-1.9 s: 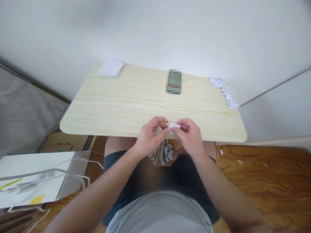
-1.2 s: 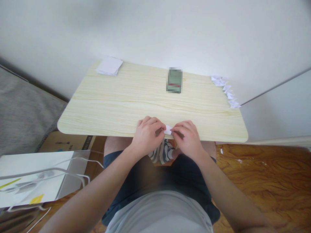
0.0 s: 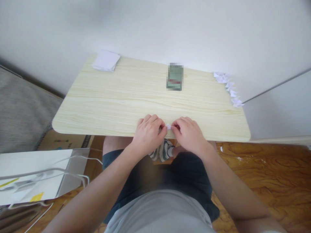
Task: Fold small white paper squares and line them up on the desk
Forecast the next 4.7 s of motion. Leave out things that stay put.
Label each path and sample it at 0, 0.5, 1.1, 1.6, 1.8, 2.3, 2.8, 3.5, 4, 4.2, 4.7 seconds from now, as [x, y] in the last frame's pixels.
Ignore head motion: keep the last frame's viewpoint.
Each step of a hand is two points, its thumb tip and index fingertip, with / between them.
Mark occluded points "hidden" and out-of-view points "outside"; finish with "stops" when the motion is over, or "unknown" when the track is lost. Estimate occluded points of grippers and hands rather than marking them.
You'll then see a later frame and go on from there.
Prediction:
small folded white paper: [169, 127] [169, 127] [168, 126] [170, 128] [169, 127] [169, 125] [168, 123] [169, 119] [169, 119] stops
left hand: [166, 127]/[163, 130] [166, 127]/[163, 129] [164, 127]/[164, 127] [165, 128]/[168, 126] [166, 129]/[168, 126] [166, 127]/[167, 125] [165, 124]/[167, 123] [167, 119]/[167, 118] [166, 119]/[168, 119] [168, 119]/[167, 116] [167, 116]/[168, 117]
right hand: [173, 127]/[174, 129] [172, 127]/[174, 129] [174, 128]/[173, 127] [177, 129]/[174, 129] [174, 130]/[173, 127] [173, 128]/[171, 126] [171, 125]/[169, 122] [173, 119]/[170, 117] [172, 119]/[170, 119] [173, 119]/[174, 118] [172, 118]/[173, 115]

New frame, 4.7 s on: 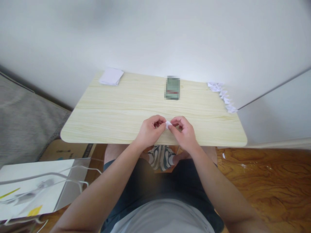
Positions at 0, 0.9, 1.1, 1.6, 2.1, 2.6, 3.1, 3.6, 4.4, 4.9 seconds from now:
small folded white paper: [168, 124] [167, 121] [168, 111] [167, 103] [167, 104] [167, 104] [167, 104] [168, 101] stops
left hand: [166, 124]/[167, 124] [165, 121]/[166, 122] [165, 111]/[167, 112] [164, 104]/[166, 105] [165, 104]/[166, 106] [165, 105]/[166, 107] [165, 105]/[166, 106] [162, 99]/[165, 100] [169, 101]/[168, 98] [168, 102]/[166, 100]
right hand: [170, 125]/[171, 122] [168, 124]/[168, 123] [169, 113]/[168, 113] [168, 105]/[168, 105] [170, 105]/[168, 105] [170, 104]/[169, 105] [170, 104]/[169, 105] [174, 103]/[172, 103] [168, 100]/[170, 100] [169, 100]/[169, 100]

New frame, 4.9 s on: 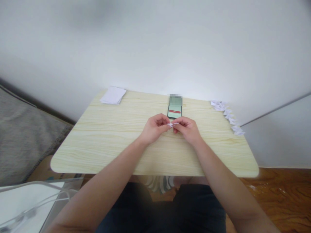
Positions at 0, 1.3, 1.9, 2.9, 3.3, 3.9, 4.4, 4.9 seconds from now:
left hand: [172, 127]/[170, 124] [172, 123]/[170, 124] [172, 123]/[170, 124] [171, 123]/[170, 123] [170, 123]/[170, 124] [170, 123]/[170, 124] [170, 124]/[171, 124] [168, 122]/[169, 124]

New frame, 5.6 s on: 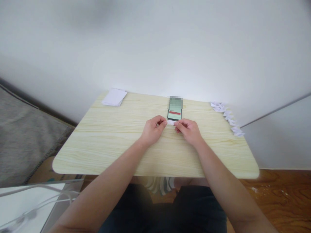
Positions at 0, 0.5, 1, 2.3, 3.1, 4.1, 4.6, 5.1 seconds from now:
small folded white paper: [171, 122] [170, 125] [171, 123] [176, 125] [227, 112] hidden hidden hidden
left hand: [166, 123]/[166, 125] [168, 123]/[167, 127] [166, 121]/[165, 127] [168, 124]/[167, 125] [169, 123]/[167, 125] [121, 102]/[117, 100] stops
right hand: [175, 123]/[176, 128] [174, 125]/[176, 130] [174, 127]/[175, 121] [184, 123]/[183, 123] [229, 109]/[228, 110] [188, 123]/[187, 123] stops

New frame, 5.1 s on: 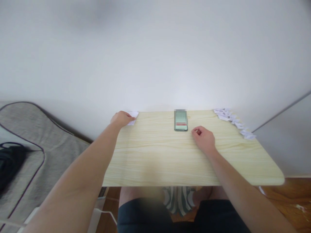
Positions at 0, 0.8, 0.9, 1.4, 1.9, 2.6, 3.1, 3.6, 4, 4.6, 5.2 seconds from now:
white paper square: [131, 116] [126, 110] [129, 109] [182, 117] [179, 125] [178, 129] [176, 122] [176, 129] stops
left hand: [136, 119]/[132, 119] [120, 111]/[118, 111] [121, 113]/[120, 113] [171, 122]/[170, 123] [173, 128]/[175, 124] [172, 129]/[175, 128] [174, 126]/[174, 128] [176, 130]/[176, 134] [175, 130]/[176, 132] [175, 128]/[176, 131] [175, 126]/[174, 130]
right hand: [195, 131]/[193, 132] [195, 131]/[194, 132] [195, 131]/[194, 132] [184, 119]/[184, 117] [183, 124]/[181, 123] [186, 122]/[181, 125] [183, 123]/[181, 126] [181, 125]/[180, 127] [181, 125]/[181, 126] [181, 125]/[181, 128] [180, 126]/[181, 131]

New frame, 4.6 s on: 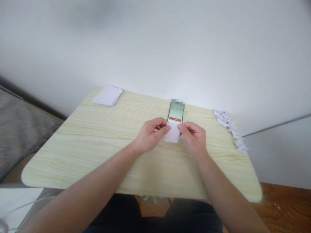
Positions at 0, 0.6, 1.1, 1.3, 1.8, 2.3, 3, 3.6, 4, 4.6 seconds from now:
white paper square: [173, 132] [172, 129] [171, 127] [170, 127] [168, 123] [171, 127] [173, 128] [174, 125] [172, 131] [172, 132]
left hand: [171, 127]/[170, 131] [170, 124]/[167, 128] [169, 122]/[166, 125] [168, 121]/[165, 124] [166, 118]/[164, 122] [170, 124]/[168, 124] [168, 128]/[172, 126] [167, 128]/[173, 127] [173, 128]/[172, 128] [172, 129]/[170, 128]
right hand: [180, 125]/[178, 129] [177, 126]/[176, 131] [176, 126]/[175, 132] [176, 127]/[176, 135] [174, 128]/[174, 135] [176, 128]/[176, 130] [179, 128]/[178, 126] [178, 126]/[176, 127] [174, 131]/[175, 133] [176, 129]/[175, 129]

